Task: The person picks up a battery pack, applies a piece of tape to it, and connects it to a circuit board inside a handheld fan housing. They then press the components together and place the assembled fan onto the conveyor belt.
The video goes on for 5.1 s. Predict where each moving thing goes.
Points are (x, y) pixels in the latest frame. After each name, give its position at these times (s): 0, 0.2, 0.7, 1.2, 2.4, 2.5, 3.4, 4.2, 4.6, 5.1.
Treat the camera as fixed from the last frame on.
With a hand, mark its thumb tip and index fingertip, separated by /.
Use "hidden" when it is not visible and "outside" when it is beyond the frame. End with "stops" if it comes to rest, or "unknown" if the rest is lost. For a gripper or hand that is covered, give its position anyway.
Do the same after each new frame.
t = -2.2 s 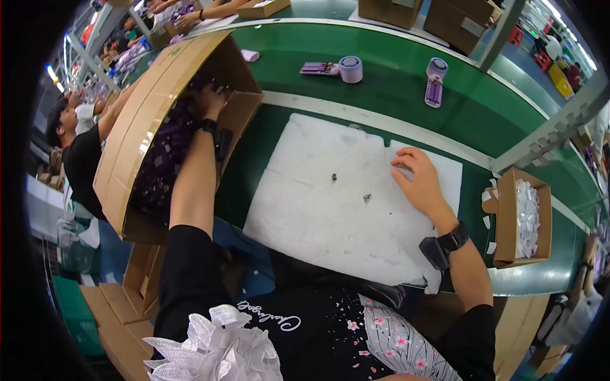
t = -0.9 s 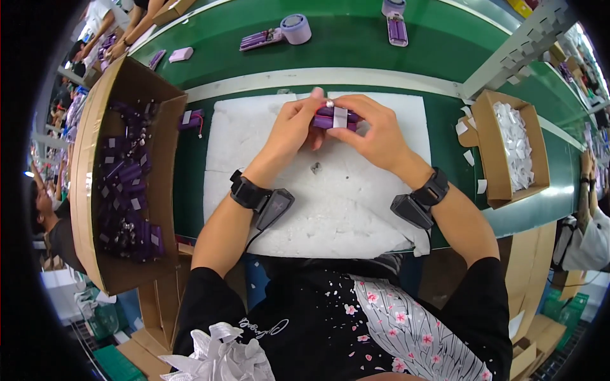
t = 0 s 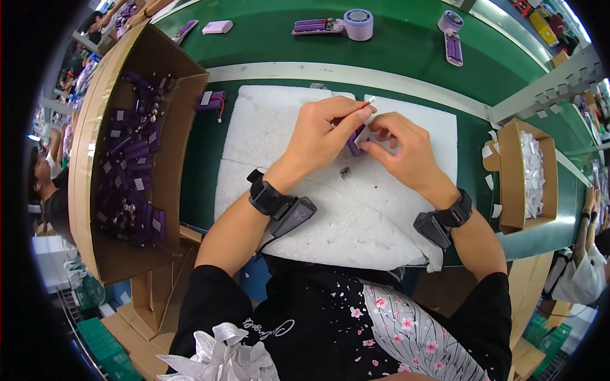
purple battery pack with wire lead: (356, 140) (354, 141) (358, 144) (357, 148) (353, 146) (352, 147) (345, 148) (332, 122) (344, 120) (372, 141)
left hand: (362, 111)/(366, 110) (365, 114)/(368, 114) (377, 123)/(380, 123) (380, 127)/(386, 128) (377, 120)/(379, 128) (375, 119)/(378, 127) (368, 120)/(367, 128) (331, 88)/(340, 104) (332, 79)/(347, 97) (365, 105)/(377, 117)
right hand: (367, 141)/(374, 129) (363, 152)/(369, 148) (367, 156)/(374, 157) (368, 163)/(371, 162) (362, 152)/(364, 154) (362, 151)/(364, 153) (359, 153)/(359, 149) (379, 139)/(386, 141) (527, 137)/(527, 141) (381, 163)/(381, 134)

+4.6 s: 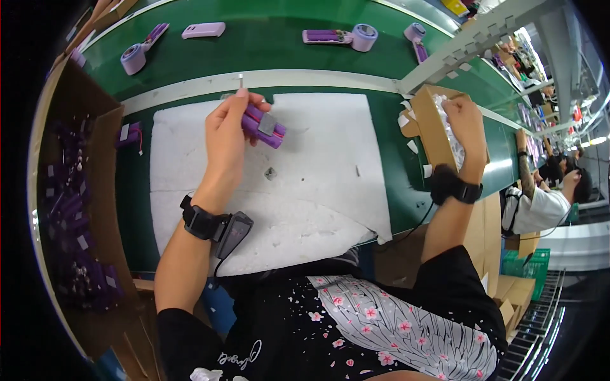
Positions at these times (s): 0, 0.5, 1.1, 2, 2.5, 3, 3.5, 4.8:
purple battery pack with wire lead: (262, 126) (293, 139) (291, 147) (297, 131) (297, 132) (307, 132) (314, 134) (303, 137)
left hand: (243, 89)/(261, 103) (279, 106)/(293, 114) (285, 112)/(298, 117) (272, 106)/(285, 105) (273, 109)/(285, 107) (278, 115)/(291, 106) (284, 119)/(299, 106) (280, 114)/(286, 115)
right hand: (445, 97)/(447, 100) (307, 157)/(300, 130) (306, 168)/(299, 129) (316, 140)/(312, 116) (314, 144)/(309, 121) (323, 138)/(318, 116) (331, 140)/(324, 122) (314, 156)/(310, 123)

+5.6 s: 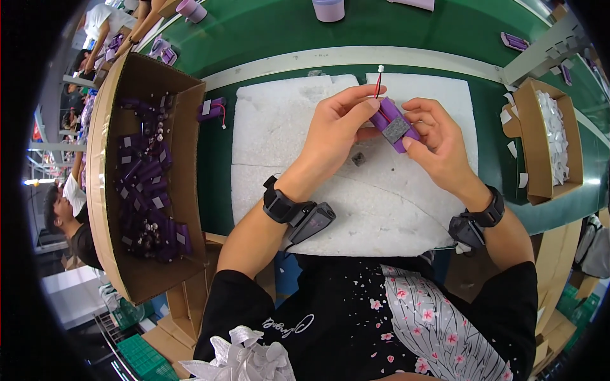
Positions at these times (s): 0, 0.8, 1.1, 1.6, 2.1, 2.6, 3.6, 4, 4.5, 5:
purple battery pack with wire lead: (394, 125) (388, 118) (390, 114) (398, 108) (397, 110) (398, 111) (406, 109) (411, 100) (387, 120) (383, 118)
left hand: (372, 99)/(382, 92) (363, 98)/(370, 92) (363, 96)/(369, 91) (369, 97)/(373, 85) (375, 114)/(372, 78) (376, 115)/(370, 76) (349, 90)/(353, 78) (336, 81)/(356, 82) (347, 86)/(388, 109) (346, 83)/(388, 105)
right hand: (406, 145)/(403, 106) (404, 144)/(400, 103) (400, 142)/(401, 103) (411, 122)/(405, 105) (400, 137)/(405, 98) (398, 137)/(403, 104) (409, 121)/(417, 96) (410, 122)/(418, 96) (398, 136)/(398, 106) (401, 134)/(407, 100)

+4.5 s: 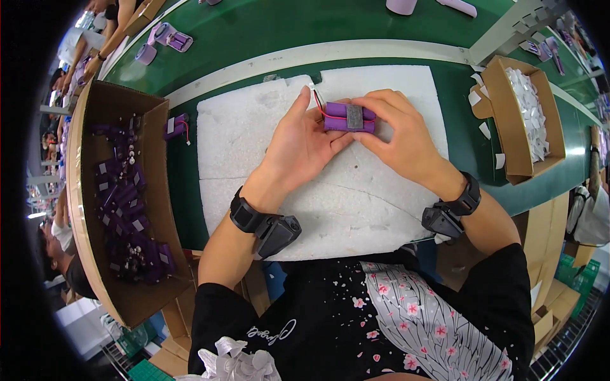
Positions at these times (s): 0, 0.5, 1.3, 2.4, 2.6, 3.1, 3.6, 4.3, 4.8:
purple battery pack with wire lead: (350, 117) (345, 116) (352, 116) (358, 124) (389, 95) (357, 125) (376, 102) (375, 106) (351, 126)
left hand: (304, 88)/(350, 105) (303, 85)/(349, 102) (303, 86)/(343, 97) (313, 91)/(347, 98) (305, 85)/(340, 90) (311, 89)/(346, 98) (307, 86)/(352, 104) (309, 87)/(358, 109) (311, 89)/(362, 114)
right hand: (363, 133)/(359, 102) (365, 130)/(368, 95) (367, 136)/(367, 104) (364, 142)/(365, 111) (375, 130)/(386, 94) (363, 141)/(363, 111) (376, 130)/(387, 90) (370, 138)/(380, 99) (362, 151)/(359, 115)

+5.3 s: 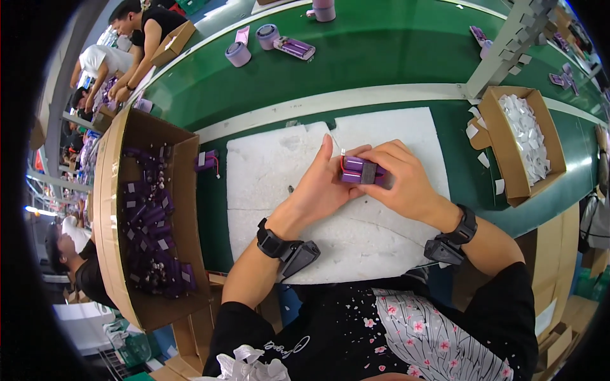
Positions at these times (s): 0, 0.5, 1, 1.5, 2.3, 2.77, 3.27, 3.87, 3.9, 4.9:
purple battery pack with wire lead: (364, 171) (343, 158) (332, 159) (346, 138) (395, 111) (416, 115) (420, 117) (395, 133) (393, 134) (381, 146)
lilac handheld fan housing: (239, 48) (239, 48) (240, 42) (281, 82) (369, 175) (191, 178) (81, 255) hidden hidden hidden
left hand: (323, 133)/(370, 149) (236, 56)/(222, 52) (248, 52)/(236, 42) (243, 94)/(258, 65) (350, 156)/(378, 137) (197, 178)/(193, 159) (76, 261)/(80, 263) (92, 227)/(91, 234) (88, 229)/(86, 234) (376, 147)/(374, 133)
right hand: (368, 184)/(367, 153) (355, 177)/(357, 149) (341, 173)/(345, 147) (357, 157)/(358, 134) (398, 126)/(397, 103) (408, 127)/(409, 105) (414, 127)/(416, 108) (391, 145)/(392, 124) (388, 146)/(389, 125) (373, 154)/(380, 128)

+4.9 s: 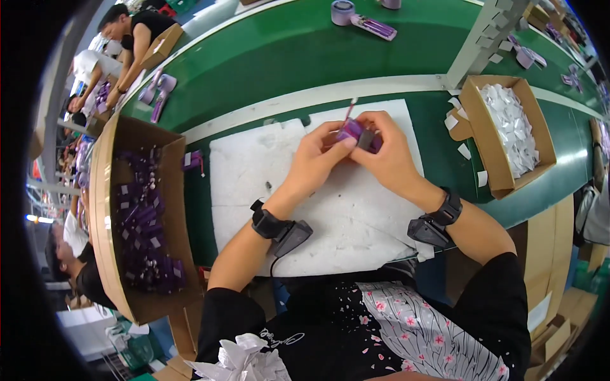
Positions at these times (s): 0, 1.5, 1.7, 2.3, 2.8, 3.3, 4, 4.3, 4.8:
purple battery pack with wire lead: (360, 136) (351, 131) (350, 130) (354, 135) (355, 131) (350, 129) (352, 136) (349, 134) (338, 134)
left hand: (353, 138)/(354, 123) (340, 142)/(348, 117) (339, 137)/(348, 116) (338, 143)/(350, 120) (332, 140)/(348, 116) (329, 139)/(343, 115) (336, 143)/(346, 120) (336, 143)/(345, 121) (324, 139)/(336, 119)
right hand: (351, 146)/(360, 118) (373, 127)/(365, 112) (373, 128)/(367, 111) (380, 126)/(369, 115) (385, 119)/(382, 120) (379, 123)/(375, 114) (380, 128)/(372, 125) (382, 129)/(372, 123) (373, 133)/(362, 125)

